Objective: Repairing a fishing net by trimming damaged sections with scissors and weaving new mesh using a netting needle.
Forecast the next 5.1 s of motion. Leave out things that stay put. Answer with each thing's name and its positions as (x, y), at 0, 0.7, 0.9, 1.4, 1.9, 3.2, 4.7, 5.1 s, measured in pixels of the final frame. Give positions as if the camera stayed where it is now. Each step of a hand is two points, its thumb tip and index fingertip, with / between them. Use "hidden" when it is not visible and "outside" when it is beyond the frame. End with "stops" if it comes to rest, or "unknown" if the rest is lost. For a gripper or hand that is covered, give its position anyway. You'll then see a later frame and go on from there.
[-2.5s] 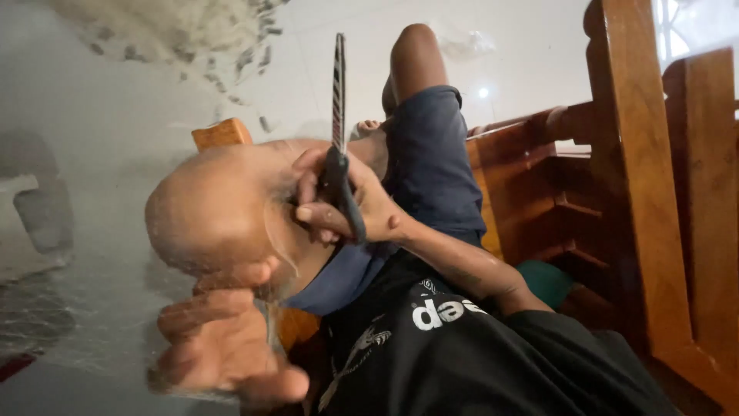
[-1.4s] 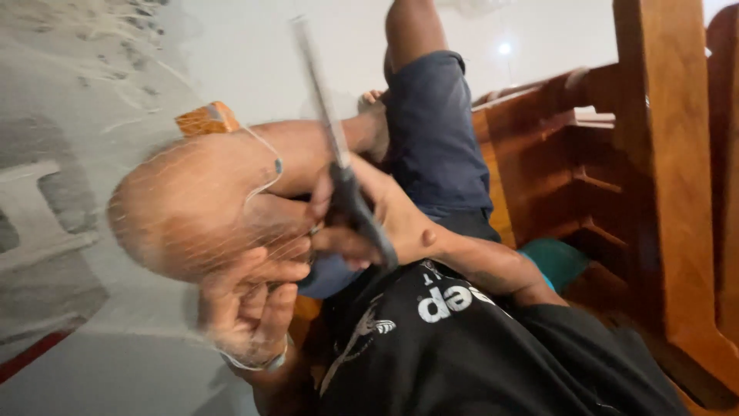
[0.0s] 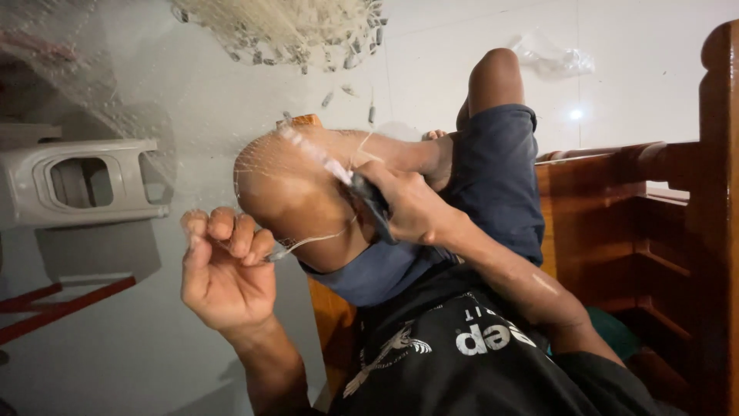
black-handled scissors with striped blades: (356, 185) (402, 201) (404, 184) (384, 196) (362, 267) (424, 271) (366, 120) (384, 118)
pale fishing net with small weights: (214, 75) (221, 71) (215, 77) (179, 90) (185, 92) (190, 103) outside outside
left hand: (204, 243)/(201, 239) (208, 269)/(212, 271) (195, 267)/(203, 278) (170, 306)/(189, 299) (124, 288)/(125, 275) (152, 332)/(169, 320) (169, 146)/(183, 140) (207, 38)/(220, 38)
right hand: (359, 207)/(355, 185) (367, 205)/(386, 199) (362, 225)/(385, 191) (341, 233)/(362, 201) (344, 287)/(347, 259) (374, 312)/(390, 279) (326, 155)/(339, 134) (363, 175)/(345, 131)

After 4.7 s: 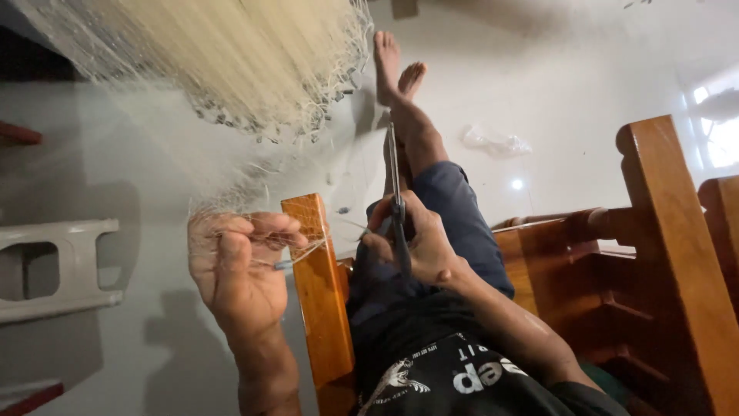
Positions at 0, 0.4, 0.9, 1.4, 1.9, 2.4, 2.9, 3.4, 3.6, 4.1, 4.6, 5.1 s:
black-handled scissors with striped blades: (397, 208) (419, 208) (407, 223) (392, 229) (390, 222) (384, 220) (381, 219) (385, 221) (395, 237) (390, 227) (386, 223) (378, 221)
pale fishing net with small weights: (237, 92) (289, 43) (309, 58) (294, 78) (287, 75) (288, 76) (288, 71) (294, 70) (293, 64) (288, 58) (283, 59) (275, 62)
left hand: (236, 237)/(245, 230) (282, 147)/(291, 147) (266, 164)/(284, 173) (252, 195)/(275, 203) (241, 204)/(263, 215) (243, 203)/(264, 211) (236, 206)/(260, 211) (233, 211)/(259, 217) (228, 215)/(254, 220) (220, 229)/(248, 236) (222, 237)/(248, 243) (219, 238)/(244, 242)
right hand: (362, 239)/(372, 220) (410, 257)/(385, 218) (417, 278)/(377, 231) (405, 280)/(368, 229) (418, 277)/(361, 229) (412, 274)/(359, 228) (409, 276)/(355, 228) (417, 279)/(355, 232) (435, 291)/(364, 250) (434, 281)/(368, 244) (427, 277)/(366, 241) (413, 276)/(369, 245)

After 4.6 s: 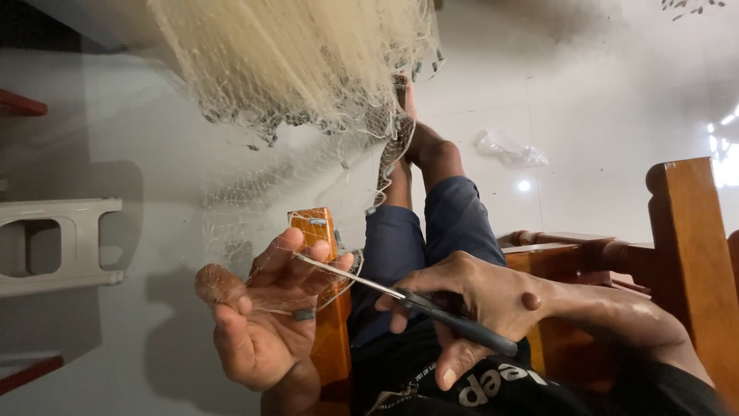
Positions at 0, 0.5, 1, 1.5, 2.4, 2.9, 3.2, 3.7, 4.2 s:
black-handled scissors with striped blades: (404, 298) (395, 293) (390, 286) (391, 277) (395, 278) (388, 319) (394, 337) (406, 364) outside
pale fishing net with small weights: (300, 104) (292, 106) (289, 110) (295, 105) (291, 104) (270, 126) (259, 155) (261, 192) (250, 245)
left hand: (223, 307)/(251, 314) (220, 307)/(247, 313) (215, 308)/(242, 314) (214, 308)/(246, 313) (217, 300)/(243, 306) (195, 342)/(223, 337) (184, 388)/(215, 386) (159, 411)/(199, 411) outside
right hand: (447, 380)/(380, 310) (432, 372)/(382, 314) (421, 359)/(386, 301) (409, 337)/(379, 262) (408, 319)/(386, 252) (412, 370)/(374, 295) (421, 403)/(374, 321) outside/(379, 375) outside

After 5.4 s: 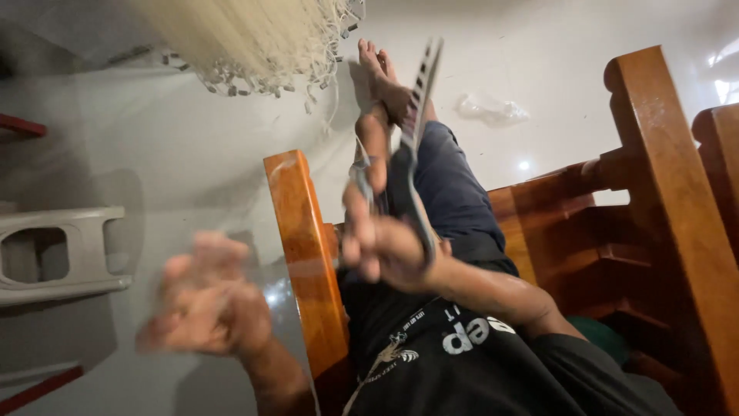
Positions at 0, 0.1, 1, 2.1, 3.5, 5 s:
black-handled scissors with striped blades: (406, 156) (400, 196) (376, 204) (363, 245) (355, 238) (332, 296)
pale fishing net with small weights: (242, 75) (218, 74) (197, 112) (225, 106) (191, 113) (192, 129)
left hand: (226, 288)/(177, 312) (159, 251)/(125, 325) (203, 266)/(191, 244) (241, 250)/(251, 249) (237, 305)/(198, 308) (232, 305)/(224, 286)
right hand: (353, 232)/(371, 189) (346, 290)/(363, 228) (327, 280)/(345, 233) (321, 317)/(336, 271) (316, 303)/(327, 262) (402, 351)/(314, 324)

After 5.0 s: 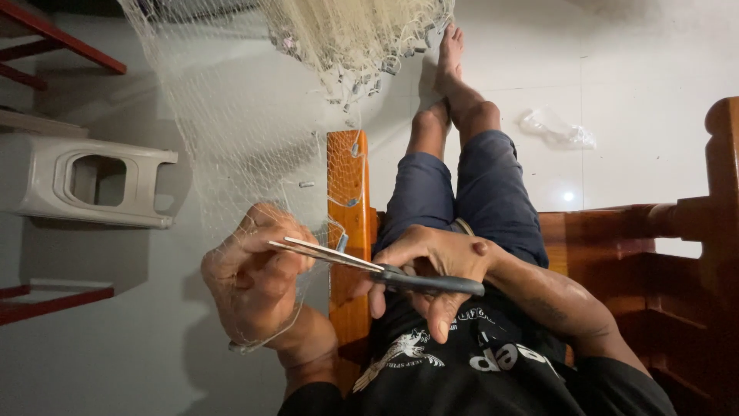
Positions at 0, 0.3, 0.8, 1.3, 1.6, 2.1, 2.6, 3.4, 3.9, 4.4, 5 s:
black-handled scissors with striped blades: (381, 272) (379, 270) (373, 267) (391, 287) (383, 288) (400, 204) (392, 134) (403, 145) (390, 152) (416, 168) (395, 154)
pale fishing net with small weights: (294, 81) (290, 83) (286, 79) (284, 76) (284, 73) (300, 71) (307, 69) (299, 79) (285, 86) (300, 88) (286, 95)
left hand: (293, 256)/(291, 237) (290, 257)/(284, 232) (295, 247)/(300, 238) (281, 226)/(256, 209) (275, 236)/(256, 208) (282, 236)/(277, 224) (268, 232)/(263, 229) (261, 235)/(239, 234) (247, 237)/(218, 226) (292, 227)/(285, 210) (266, 224)/(254, 224)
right hand: (442, 340)/(358, 295) (436, 336)/(357, 292) (417, 333)/(354, 288) (425, 354)/(370, 288) (391, 326)/(370, 262) (371, 275)/(371, 206) (345, 214)/(363, 164) (352, 206)/(373, 168) (336, 205)/(358, 172) (350, 221)/(374, 179) (343, 205)/(363, 159)

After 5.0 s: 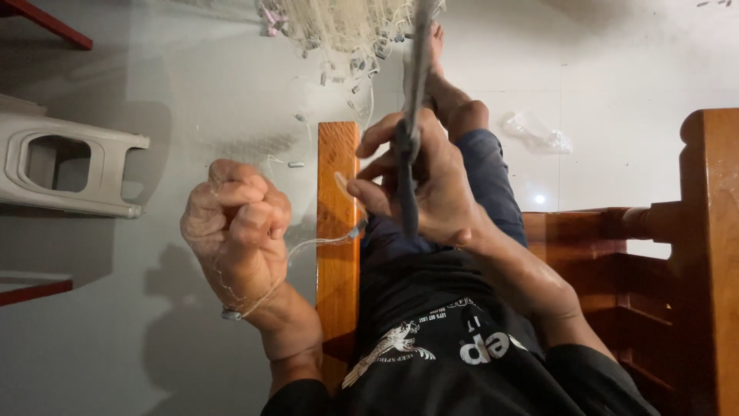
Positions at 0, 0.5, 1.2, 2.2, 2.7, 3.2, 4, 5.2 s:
black-handled scissors with striped blades: (408, 139) (388, 195) (379, 197) (378, 198) (365, 200) (361, 200) (363, 199) (419, 169)
pale fishing net with small weights: (294, 69) (287, 68) (290, 74) (277, 70) (278, 73) (273, 74) (271, 75) (301, 68)
left hand: (266, 208)/(254, 207) (264, 208)/(254, 205) (274, 218)/(266, 226) (243, 229)/(248, 231) (234, 231)/(230, 230) (242, 222)/(240, 220) (247, 239)/(244, 221) (228, 201)/(261, 190)
right hand: (350, 190)/(375, 143) (389, 213)/(391, 160) (409, 164)/(380, 158) (415, 164)/(383, 156) (403, 168)/(368, 158) (416, 159)/(365, 155) (405, 163)/(366, 155) (382, 235)/(391, 171)

